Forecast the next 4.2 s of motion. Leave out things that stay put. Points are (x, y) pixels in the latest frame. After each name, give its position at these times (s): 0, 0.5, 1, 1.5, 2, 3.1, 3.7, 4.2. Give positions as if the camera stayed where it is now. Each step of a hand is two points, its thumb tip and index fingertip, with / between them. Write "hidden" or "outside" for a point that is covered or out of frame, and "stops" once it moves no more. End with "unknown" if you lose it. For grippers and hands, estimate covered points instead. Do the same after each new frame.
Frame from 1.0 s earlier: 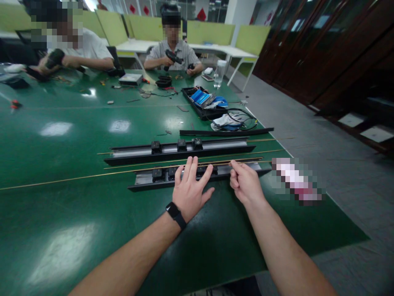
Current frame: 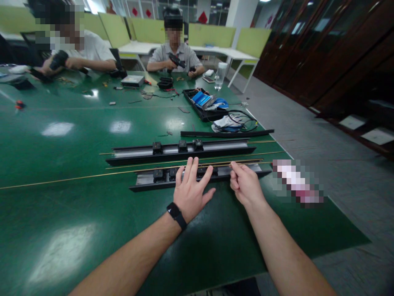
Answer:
thin brass rod: (231, 164) (233, 164) (233, 164) (234, 164) (236, 164) (237, 164) stops

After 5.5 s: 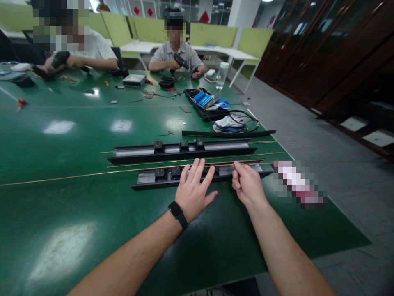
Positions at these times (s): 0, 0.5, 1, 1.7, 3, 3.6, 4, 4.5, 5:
thin brass rod: (243, 164) (245, 164) (246, 163) (247, 164) (248, 163) (250, 163) (251, 163) stops

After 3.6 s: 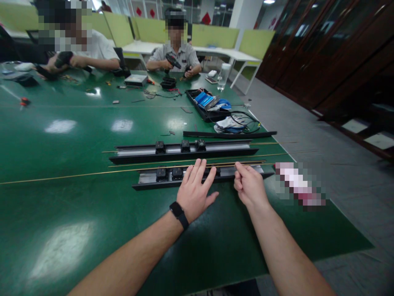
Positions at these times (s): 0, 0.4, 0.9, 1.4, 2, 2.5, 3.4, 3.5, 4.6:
thin brass rod: (252, 164) (252, 164) (254, 165) (255, 165) (257, 165) (260, 164) (263, 162) stops

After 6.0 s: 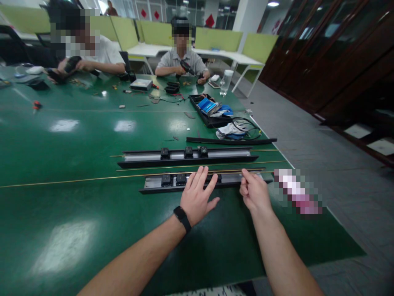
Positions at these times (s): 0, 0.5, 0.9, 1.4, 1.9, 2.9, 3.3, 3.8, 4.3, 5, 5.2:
thin brass rod: (264, 171) (265, 171) (267, 171) (268, 171) (268, 171) (269, 171) (270, 171) (272, 171) (272, 171) (273, 172) (275, 172)

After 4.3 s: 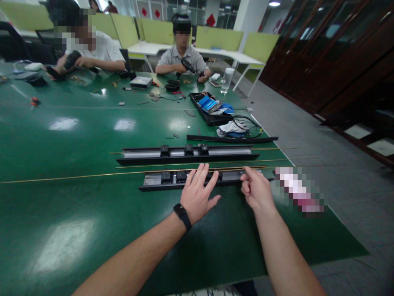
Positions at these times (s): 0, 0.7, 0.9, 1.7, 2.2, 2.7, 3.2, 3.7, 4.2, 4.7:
thin brass rod: (274, 169) (275, 170) (278, 169) (280, 170) (283, 170) (291, 168) (241, 156) (211, 159) (184, 155) (177, 158)
right hand: (245, 166)/(246, 170) (245, 165)/(249, 173) (248, 164)/(252, 174) (250, 164)/(254, 173) (252, 164)/(257, 172) (265, 163)/(269, 167) (213, 156)/(214, 158) (184, 156)/(180, 154) (151, 160)/(148, 153) (136, 163)/(132, 158)

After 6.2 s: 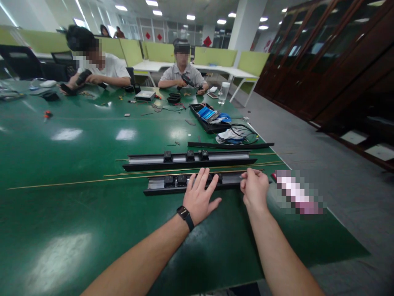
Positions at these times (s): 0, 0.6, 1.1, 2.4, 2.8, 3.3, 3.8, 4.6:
right hand: (247, 166)/(252, 172) (243, 168)/(244, 173) (239, 168)/(239, 172) (230, 169)/(227, 172) (226, 170)/(223, 173) (222, 171)/(219, 174) stops

